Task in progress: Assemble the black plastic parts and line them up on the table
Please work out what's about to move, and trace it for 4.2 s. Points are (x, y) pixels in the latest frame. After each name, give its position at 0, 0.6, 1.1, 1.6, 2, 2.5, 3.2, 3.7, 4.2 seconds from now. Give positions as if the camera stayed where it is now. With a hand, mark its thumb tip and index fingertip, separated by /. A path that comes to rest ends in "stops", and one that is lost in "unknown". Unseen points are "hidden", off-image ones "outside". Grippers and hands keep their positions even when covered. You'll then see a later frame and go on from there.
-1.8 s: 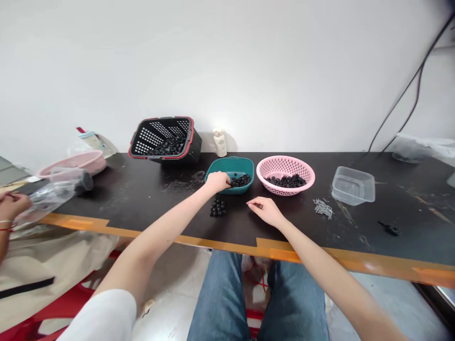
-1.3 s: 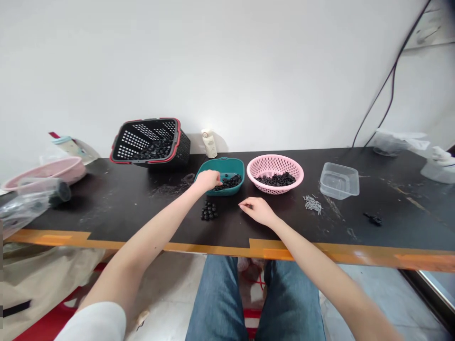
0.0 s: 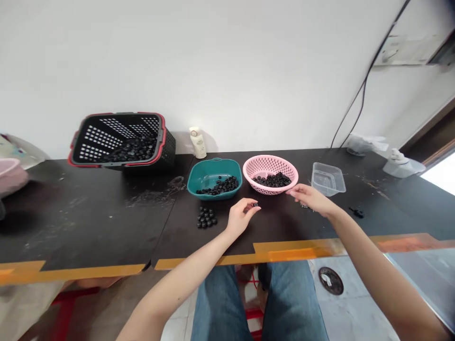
small black plastic part: (255, 205) (251, 199) (248, 200) (250, 201) (244, 197) (240, 201) (244, 199) stops
small metal pin: (287, 192) (250, 195) (251, 198) (249, 197) (248, 196) (242, 201) hidden hidden hidden
left hand: (259, 208)/(257, 203) (256, 204)/(251, 200) (254, 203)/(251, 200) (250, 200)/(252, 202) (249, 199)/(245, 195) (236, 199)/(242, 204) (247, 202)/(245, 199) stops
right hand: (292, 192)/(291, 194) (254, 195)/(251, 194) (257, 199)/(251, 199) (255, 201)/(248, 199) (277, 179)/(275, 172) (272, 184)/(271, 181) (253, 192)/(250, 192) (253, 192)/(250, 194) (252, 193)/(252, 196)

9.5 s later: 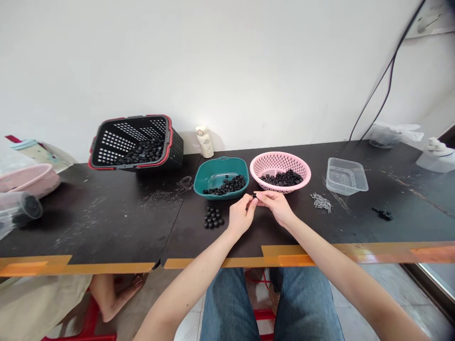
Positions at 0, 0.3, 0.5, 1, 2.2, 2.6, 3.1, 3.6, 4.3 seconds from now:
left hand: (256, 201)/(255, 206) (254, 199)/(255, 210) (253, 200)/(255, 211) (257, 202)/(259, 189) (258, 205)/(258, 212) (257, 203)/(258, 211) (251, 204)/(251, 215) (224, 274)/(227, 292) (210, 264)/(221, 259)
right hand: (259, 196)/(256, 194) (259, 196)/(255, 194) (258, 196)/(255, 194) (259, 196)/(256, 195) (253, 205)/(245, 201) (254, 203)/(245, 198) (253, 211)/(249, 205) (238, 230)/(236, 225) (203, 231)/(198, 216)

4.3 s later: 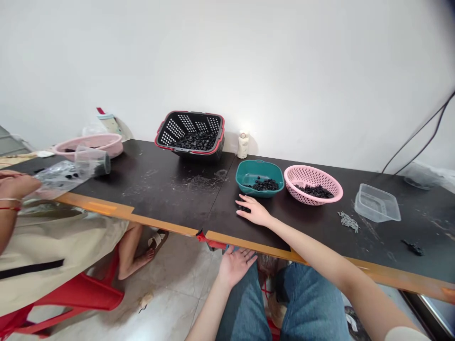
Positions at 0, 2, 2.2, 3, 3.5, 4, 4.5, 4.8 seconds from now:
right hand: (239, 214)/(236, 202) (209, 124)/(212, 121) (227, 196)/(222, 195) (273, 211)/(271, 214) (303, 206)/(298, 207) (347, 218)/(344, 216) (342, 218)/(342, 218) (345, 210)/(344, 212)

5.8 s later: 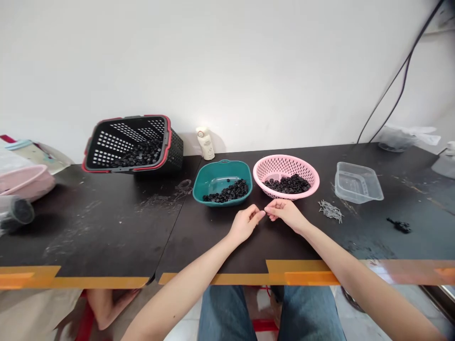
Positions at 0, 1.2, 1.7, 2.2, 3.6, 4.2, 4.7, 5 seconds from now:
small black plastic part: (260, 213) (262, 210) (263, 210) (262, 213) (250, 207) (256, 206) stops
left hand: (264, 213)/(259, 220) (264, 212)/(263, 210) (262, 209)/(264, 210) (262, 213)/(263, 210) (255, 210)/(254, 205) (257, 211)/(258, 204) (258, 211)/(257, 199) (258, 211)/(258, 203)
right hand: (266, 210)/(266, 210) (269, 211)/(269, 211) (280, 195)/(277, 191) (260, 180)/(263, 179) (261, 204)/(258, 201) stops

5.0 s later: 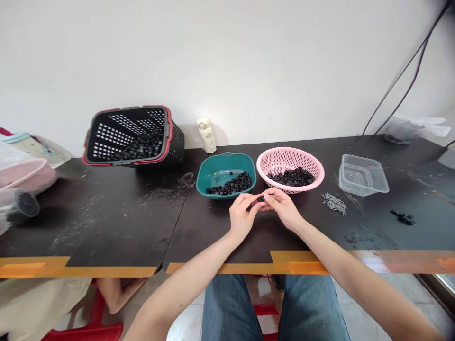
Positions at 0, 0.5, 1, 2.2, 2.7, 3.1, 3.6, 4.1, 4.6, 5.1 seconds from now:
small black plastic part: (259, 200) (257, 201) (259, 201) (260, 200) (260, 200) (260, 201) (260, 205) (261, 201) (239, 217) (203, 219)
round black plastic part: (262, 199) (260, 200) (262, 201) (262, 200) (261, 200) (262, 201) (262, 205) (263, 201) (240, 217) (203, 219)
left hand: (262, 204)/(262, 195) (262, 205)/(260, 197) (262, 205)/(260, 198) (264, 206)/(262, 195) (260, 205)/(261, 195) (261, 205)/(261, 197) (263, 209)/(263, 201) (263, 206)/(263, 198) (241, 217)/(244, 212) (204, 185)/(202, 181)
right hand: (266, 197)/(264, 196) (265, 201)/(261, 196) (265, 202)/(262, 198) (266, 199)/(265, 197) (266, 200)/(268, 201) (266, 202)/(268, 203) (266, 205)/(278, 203) (268, 200)/(271, 199) (261, 208)/(261, 206) (257, 208)/(257, 205)

